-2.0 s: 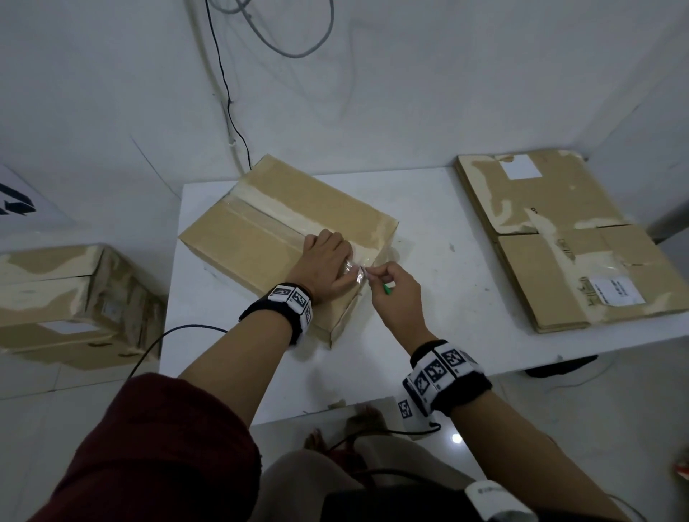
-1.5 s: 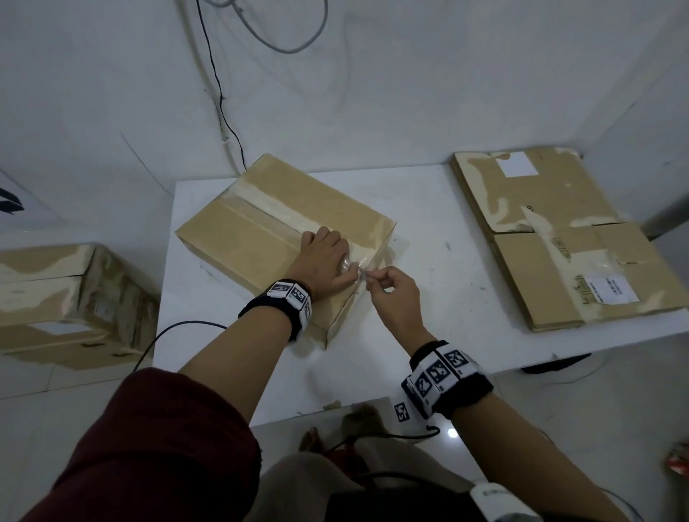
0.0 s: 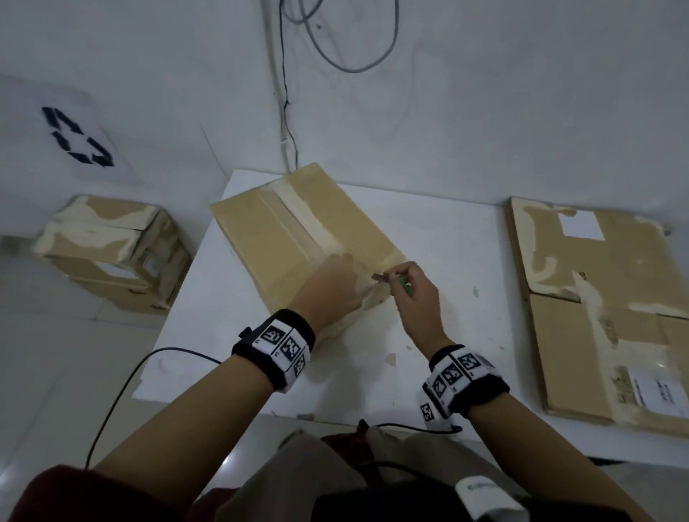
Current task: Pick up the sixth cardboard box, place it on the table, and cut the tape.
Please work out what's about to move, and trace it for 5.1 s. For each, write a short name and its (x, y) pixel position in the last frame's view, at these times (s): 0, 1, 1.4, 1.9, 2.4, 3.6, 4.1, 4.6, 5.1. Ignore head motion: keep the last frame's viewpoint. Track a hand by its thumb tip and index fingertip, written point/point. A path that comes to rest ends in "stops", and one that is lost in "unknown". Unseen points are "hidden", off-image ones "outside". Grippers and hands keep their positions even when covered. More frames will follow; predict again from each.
brown cardboard box: (309, 239) (313, 252) (314, 251) (311, 249) (312, 254) (327, 300) stops
green-handled knife: (401, 281) (378, 312) (371, 307) (405, 294) (413, 259) (440, 274) (407, 270) (425, 257) (434, 282)
left hand: (354, 292)/(344, 290) (344, 289)/(344, 287) (347, 287)/(345, 284) (344, 283)/(344, 288) (337, 265)/(330, 278) (417, 334)/(372, 276) (415, 336)/(376, 280) (417, 338)/(382, 282) (415, 335)/(383, 275)
right hand: (394, 275)/(391, 279) (366, 309)/(372, 313) (363, 304)/(370, 311) (388, 293)/(399, 287) (404, 255)/(408, 255) (431, 276)/(441, 276) (401, 277)/(399, 272) (410, 276)/(412, 273) (428, 289)/(429, 289)

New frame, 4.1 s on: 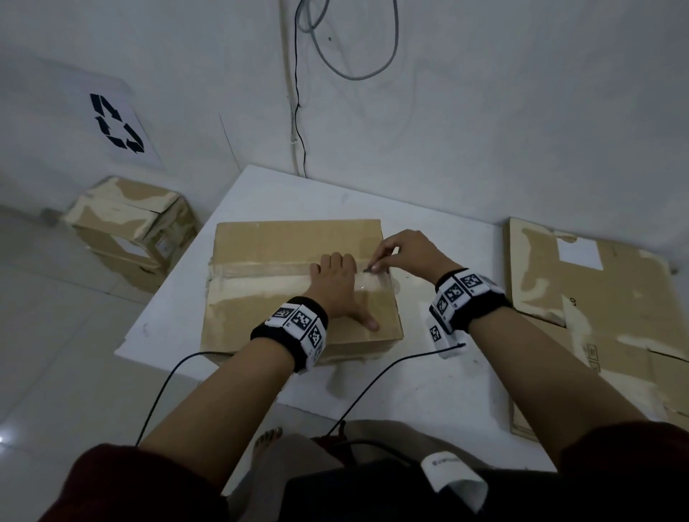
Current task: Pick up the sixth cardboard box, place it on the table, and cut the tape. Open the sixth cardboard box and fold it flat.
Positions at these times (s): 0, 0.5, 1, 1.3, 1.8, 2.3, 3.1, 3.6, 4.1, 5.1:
brown cardboard box: (300, 287) (299, 286) (302, 285) (299, 243) (297, 257) (299, 255) (296, 256) (305, 247) (311, 250) (307, 245)
green-handled knife: (379, 265) (400, 254) (408, 279) (408, 269) (403, 257) (405, 232) (401, 214) (419, 285) (416, 289) (409, 301)
left hand: (377, 328)/(350, 272) (378, 330)/(355, 274) (376, 326)/(356, 267) (346, 274)/(347, 232) (354, 312)/(334, 281) (364, 232)/(361, 236) (354, 228)/(365, 230) (356, 174)/(358, 177) (309, 206)/(292, 168) (208, 172)/(195, 143)
right hand: (373, 271)/(372, 266) (383, 272)/(384, 268) (399, 287)/(400, 287) (405, 269)/(406, 274) (396, 251)/(397, 254) (393, 236)/(391, 236) (392, 222)/(391, 224) (421, 296)/(418, 291) (373, 194)/(389, 178) (429, 231)/(441, 222)

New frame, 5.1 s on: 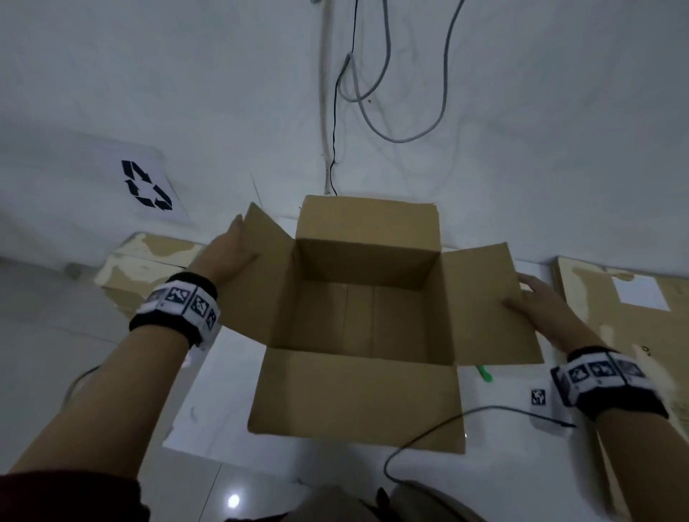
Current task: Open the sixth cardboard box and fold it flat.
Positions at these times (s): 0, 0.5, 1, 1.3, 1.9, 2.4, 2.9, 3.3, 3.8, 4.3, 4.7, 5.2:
brown cardboard box: (364, 317) (361, 320) (362, 317) (353, 323) (336, 338) (360, 341) (360, 341) (350, 340) (348, 320) (329, 295) (330, 315) (331, 324)
left hand: (258, 248)/(241, 218) (279, 335)/(281, 313) (285, 324)/(276, 314) (223, 335)/(213, 331) (231, 294)/(261, 310) (391, 319)/(318, 270) (301, 324)/(283, 320) (293, 338)/(293, 336) (297, 235)/(273, 249) (336, 306)/(298, 252) (299, 297)/(301, 310) (315, 352)/(311, 326)
right hand: (495, 295)/(502, 280) (443, 348)/(448, 325) (415, 408)/(422, 372) (389, 368)/(403, 353) (406, 328)/(407, 326) (417, 324)/(406, 331) (393, 332)/(404, 327) (387, 325)/(399, 316) (379, 315)/(393, 310) (352, 260)/(390, 266) (351, 285)/(362, 298) (366, 356)/(399, 323)

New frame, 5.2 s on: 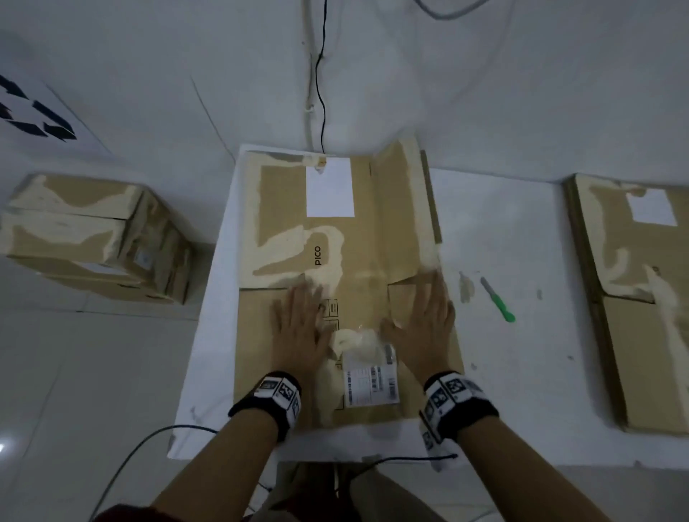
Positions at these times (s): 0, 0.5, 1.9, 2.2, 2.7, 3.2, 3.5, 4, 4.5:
brown cardboard box: (342, 285) (345, 286) (346, 283) (344, 285) (342, 293) (343, 303) (344, 304) (348, 311) (384, 306)
left hand: (329, 321)/(318, 290) (329, 328)/(320, 300) (331, 198)/(308, 167) (329, 221)/(307, 203) (325, 325)/(309, 296) (323, 389)/(309, 353) (314, 380)/(297, 345) (287, 337)/(255, 343) (315, 337)/(293, 319)
right hand: (387, 317)/(423, 276) (382, 326)/(394, 296) (352, 196)/(372, 166) (365, 220)/(375, 192) (371, 315)/(379, 284) (376, 377)/(385, 341) (380, 374)/(383, 341) (432, 343)/(460, 333) (467, 336)/(479, 318)

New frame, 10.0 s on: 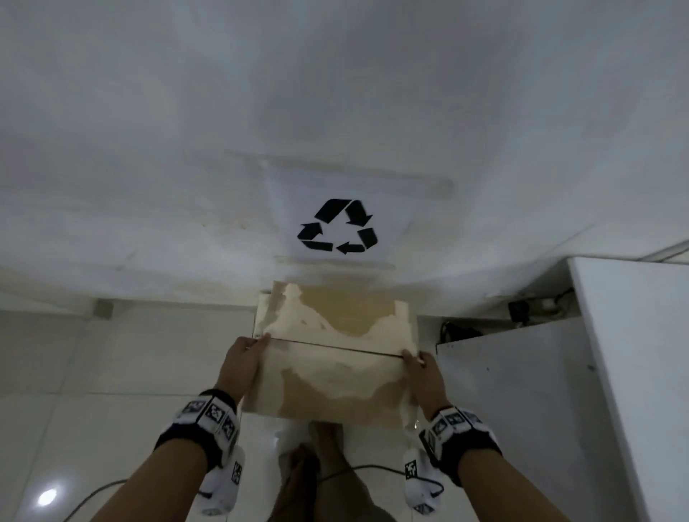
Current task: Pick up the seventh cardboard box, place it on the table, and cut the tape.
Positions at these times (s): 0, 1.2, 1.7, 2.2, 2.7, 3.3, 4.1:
brown cardboard box: (334, 353) outside outside outside outside outside outside
left hand: (267, 333)/(262, 352) outside outside outside outside outside outside
right hand: (405, 351)/(410, 354) outside outside outside outside outside outside

